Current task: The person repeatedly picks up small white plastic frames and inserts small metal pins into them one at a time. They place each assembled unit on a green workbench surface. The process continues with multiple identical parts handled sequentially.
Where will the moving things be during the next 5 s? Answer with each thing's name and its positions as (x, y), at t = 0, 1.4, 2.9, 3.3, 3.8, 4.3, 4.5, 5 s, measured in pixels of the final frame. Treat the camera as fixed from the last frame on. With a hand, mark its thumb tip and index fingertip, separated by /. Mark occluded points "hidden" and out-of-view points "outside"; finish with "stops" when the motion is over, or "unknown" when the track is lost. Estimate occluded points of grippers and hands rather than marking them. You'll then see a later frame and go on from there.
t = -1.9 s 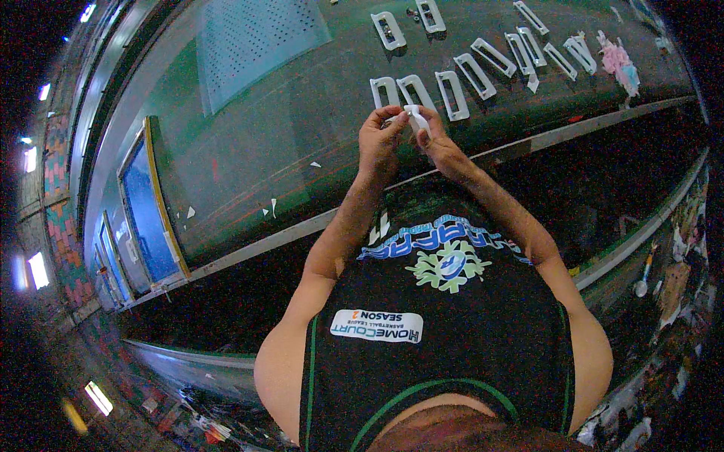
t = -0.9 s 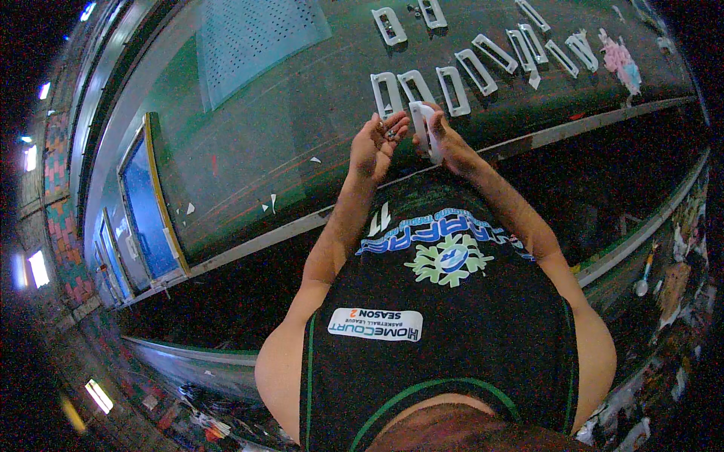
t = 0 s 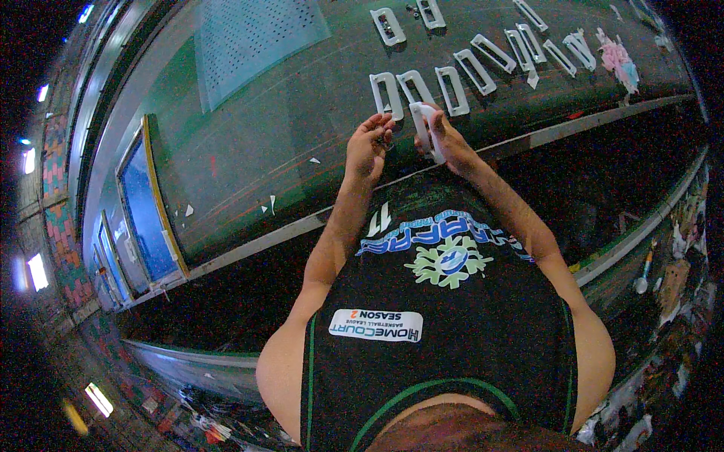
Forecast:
white plastic handle frame: (428, 131) (425, 133) (423, 143) stops
left hand: (378, 120)/(380, 114) (411, 127)/(405, 120) (409, 134)/(406, 128) (411, 134)/(404, 128) (411, 135)/(403, 126) (408, 134)/(399, 127) (409, 135)/(405, 126) (407, 134)/(404, 117)
right hand: (439, 113)/(415, 106) (431, 116)/(415, 113) (424, 118)/(405, 127) (423, 118)/(404, 128) (421, 117)/(403, 127) (421, 119)/(403, 131) (424, 117)/(404, 128) (427, 117)/(406, 131)

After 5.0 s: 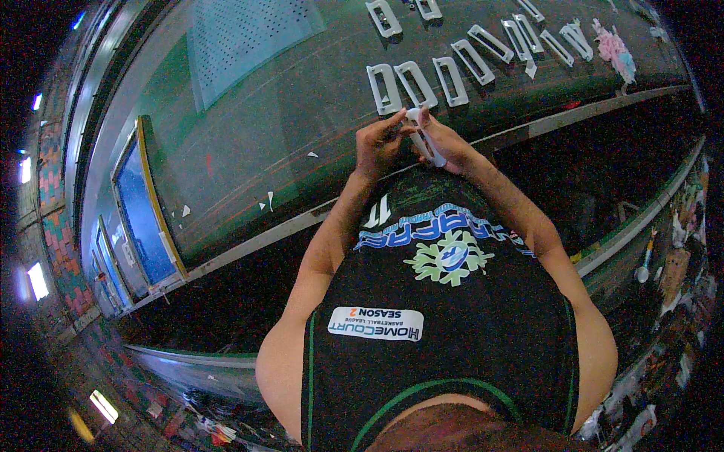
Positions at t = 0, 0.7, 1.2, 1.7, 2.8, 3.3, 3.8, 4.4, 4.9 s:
white plastic handle frame: (423, 137) (422, 132) (421, 125) (410, 124) (427, 111) (426, 113) (423, 111) (419, 121) (430, 103)
left hand: (404, 127)/(401, 110) (392, 112)/(384, 86) (409, 117)/(399, 108) (406, 127)/(401, 115) (384, 122)/(397, 118) (400, 135)/(397, 108) (392, 133)/(388, 114) (386, 125)/(387, 123) (390, 126)/(390, 118)
right hand: (424, 109)/(403, 123) (429, 106)/(406, 121) (431, 102)/(410, 114) (416, 111)/(402, 117) (430, 102)/(418, 101) (417, 118)/(418, 108) (409, 120)/(405, 113) (406, 138)/(406, 100) (419, 114)/(417, 105)

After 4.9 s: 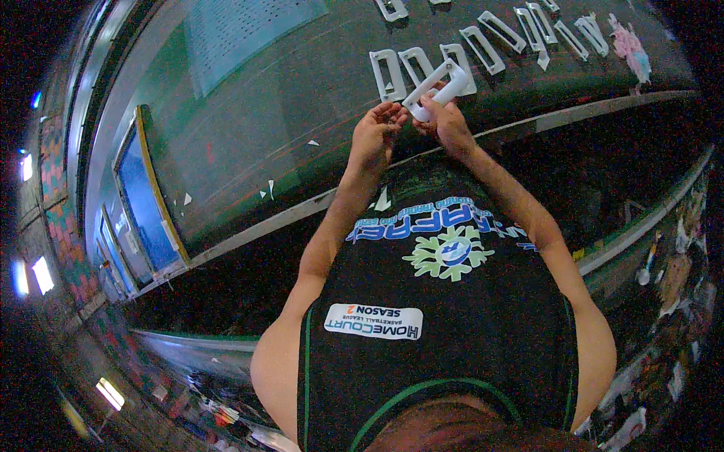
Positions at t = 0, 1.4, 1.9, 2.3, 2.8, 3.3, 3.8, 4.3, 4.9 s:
white plastic handle frame: (436, 90) (427, 101) stops
left hand: (393, 113)/(393, 105) (388, 121)/(386, 110) (405, 125)/(405, 117) (403, 129)/(404, 119) (393, 139)/(409, 119) (393, 140)/(410, 117) (403, 134)/(408, 119) (404, 131)/(410, 119) (394, 121)/(403, 111)
right hand: (423, 101)/(422, 92) (415, 109)/(412, 112) (414, 107)/(413, 105) (413, 109)/(411, 106) (413, 110)/(411, 110) (414, 107)/(413, 105) stops

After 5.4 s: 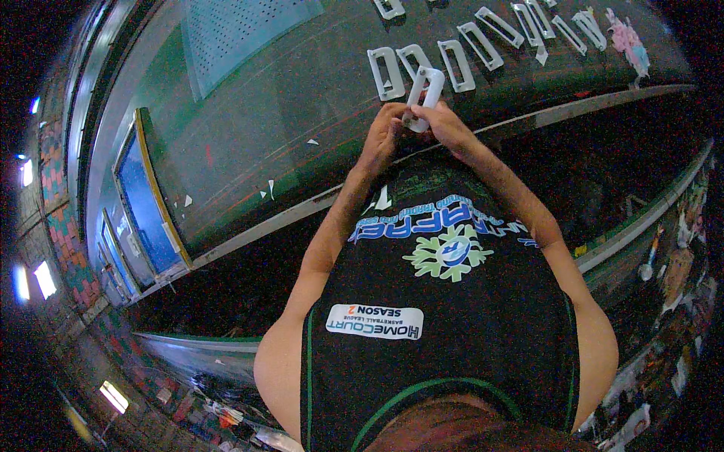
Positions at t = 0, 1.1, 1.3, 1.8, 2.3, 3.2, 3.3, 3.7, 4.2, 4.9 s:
white plastic handle frame: (424, 98) (425, 97) (426, 97) (427, 97) (421, 103) (346, 76) stops
white plastic handle frame: (389, 6) (389, 6) (389, 6) (389, 6) (389, 6) (389, 6) (389, 6) outside outside outside
left hand: (399, 118)/(406, 103) (416, 131)/(406, 103) (417, 132)/(405, 103) (410, 129)/(409, 114) (399, 139)/(407, 121) (367, 103)/(358, 95) (360, 102)/(353, 96) (354, 88)/(346, 81) (388, 5)/outside outside
right hand: (412, 105)/(413, 95) (415, 105)/(415, 97) (415, 104)/(414, 97) (417, 105)/(415, 101) (411, 111)/(417, 94) (384, 54)/(387, 56) (398, 18)/(404, 17) (397, 5)/(410, 1) (407, 2)/outside (426, 13)/(433, 8)

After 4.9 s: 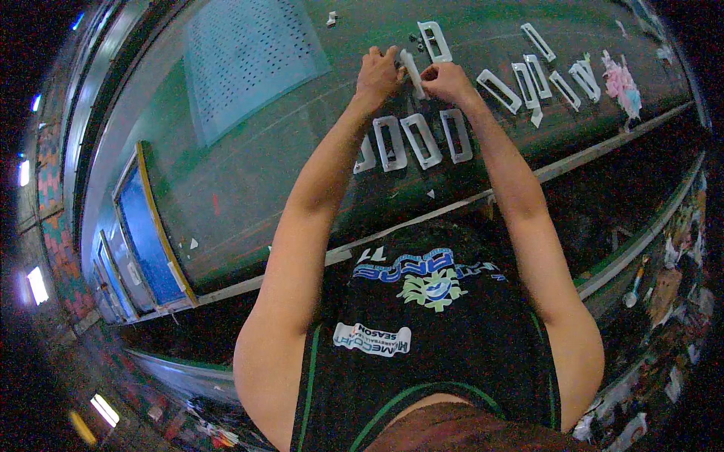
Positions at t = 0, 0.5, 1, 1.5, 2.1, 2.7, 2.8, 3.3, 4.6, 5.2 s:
white plastic handle frame: (412, 75) (409, 81) (414, 78) (424, 84) (424, 96) (419, 103) (411, 107) (408, 134) (407, 169) (406, 167)
small metal pins and fasteners: (390, 68) (390, 68) (390, 68) (390, 68) (372, 84) (347, 94) (343, 110) (362, 142) (384, 176) (383, 180)
left hand: (400, 70)/(391, 55) (379, 74)/(377, 66) (342, 65)/(346, 62) (357, 65)/(351, 65) (372, 84)/(365, 76) (347, 87)/(353, 85) (349, 97)/(355, 94) (365, 145)/(371, 127) (381, 158)/(389, 152) (386, 166)/(385, 148)
right hand: (419, 83)/(425, 79) (413, 86)/(422, 80) (418, 82)/(423, 78) (423, 82)/(413, 79) (423, 92)/(412, 88) (418, 100)/(406, 96) (413, 104)/(401, 99) (415, 124)/(411, 118) (412, 156)/(410, 148) (413, 161)/(412, 151)

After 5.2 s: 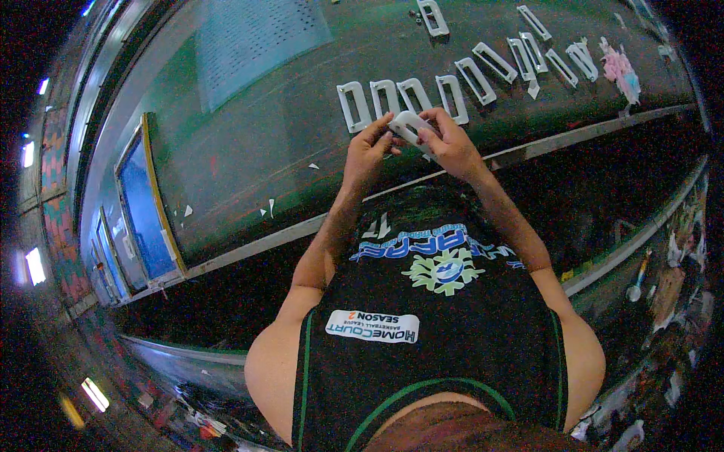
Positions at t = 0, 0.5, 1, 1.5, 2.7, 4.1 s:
white plastic handle frame: (416, 133) (409, 135) (405, 136) (428, 136) (429, 137) (426, 145)
small metal pins and fasteners: (390, 147) (389, 151) (389, 145) (389, 140) (387, 144) (398, 129)
left hand: (392, 133)/(392, 114) (392, 131)/(392, 120) (390, 135)/(392, 128) (384, 130)/(393, 122) (381, 121)/(390, 121) (407, 131)/(401, 123)
right hand: (422, 129)/(421, 119) (404, 134)/(401, 124) (400, 142)/(399, 123) (427, 121)/(417, 115) (439, 113)/(416, 115) (426, 114)/(406, 130)

